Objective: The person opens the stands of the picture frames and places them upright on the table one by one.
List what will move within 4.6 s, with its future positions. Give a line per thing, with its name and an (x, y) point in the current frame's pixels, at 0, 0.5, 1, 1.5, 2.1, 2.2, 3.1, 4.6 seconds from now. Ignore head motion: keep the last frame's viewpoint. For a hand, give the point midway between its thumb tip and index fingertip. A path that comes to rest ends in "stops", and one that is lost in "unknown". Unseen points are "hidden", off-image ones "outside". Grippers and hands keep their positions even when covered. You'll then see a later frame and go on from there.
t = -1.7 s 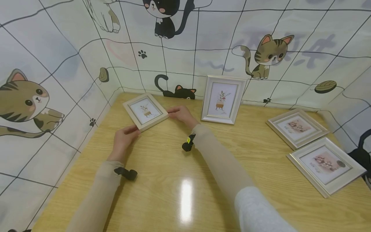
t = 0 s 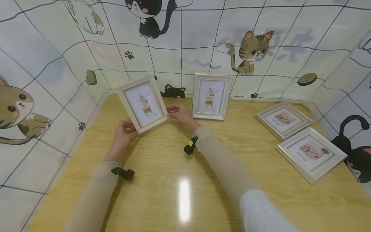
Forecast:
light wooden picture frame with a potted plant print: (144, 104) (154, 103) (159, 108) (160, 108) (159, 107) (159, 107) (164, 105) (166, 107)
left hand: (138, 128) (145, 125) (149, 128) (151, 130) (153, 130) (154, 130) (157, 132) (162, 124)
right hand: (168, 112) (176, 111) (179, 113) (179, 112) (172, 105) (167, 105) (156, 109) (163, 110)

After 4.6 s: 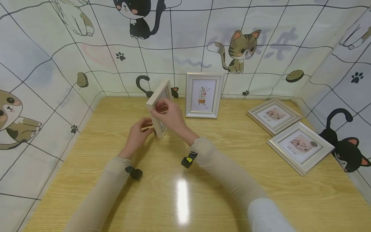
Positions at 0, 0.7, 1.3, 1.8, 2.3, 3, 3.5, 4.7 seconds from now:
left hand: (156, 123) (158, 125) (155, 123) (149, 119) (149, 118) (152, 123) (160, 128) (163, 130)

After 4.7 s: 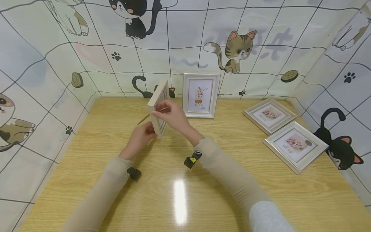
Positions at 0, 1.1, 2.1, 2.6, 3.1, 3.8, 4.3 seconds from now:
light wooden picture frame with a potted plant print: (158, 106) (161, 108) (162, 108) (155, 110) (160, 97) stops
left hand: (159, 130) (160, 131) (160, 131) (151, 130) (142, 113) (148, 109) (149, 108)
right hand: (156, 111) (173, 100) (172, 103) (170, 105) (174, 102) (172, 99) (173, 103)

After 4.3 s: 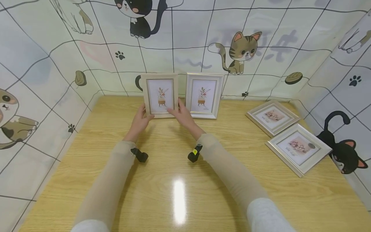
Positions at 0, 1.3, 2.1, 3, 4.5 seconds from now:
left hand: (152, 107) (156, 104) (184, 109) (219, 127) (267, 141)
right hand: (176, 103) (182, 103) (209, 106) (251, 115) (314, 153)

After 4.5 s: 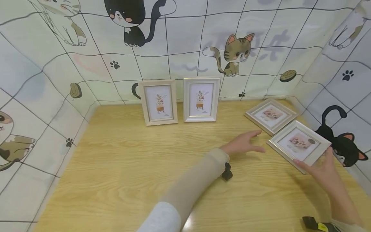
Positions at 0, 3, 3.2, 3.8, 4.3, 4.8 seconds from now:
white picture frame with a pink flower print and round sticker: (299, 145) (299, 149) (299, 146) (303, 119) (292, 103) (276, 106)
left hand: (267, 140) (277, 150) (275, 148) (268, 131) (254, 123) (244, 125)

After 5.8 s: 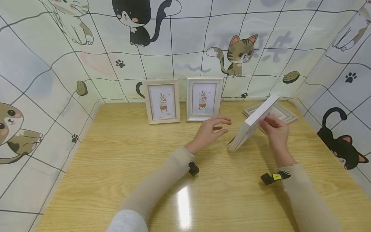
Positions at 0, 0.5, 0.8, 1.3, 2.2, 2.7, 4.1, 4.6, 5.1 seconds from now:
white picture frame with a pink flower print and round sticker: (253, 123) (246, 128) (247, 129) (248, 130) (249, 131) (248, 130) (250, 122) (252, 116) (247, 111)
left hand: (233, 127) (235, 137) (237, 140) (240, 141) (238, 136) (234, 132) (226, 127) (233, 126) (233, 118)
right hand: (264, 119) (256, 124) (255, 125) (256, 125) (256, 124) (256, 124) (262, 123) (267, 120) (264, 116)

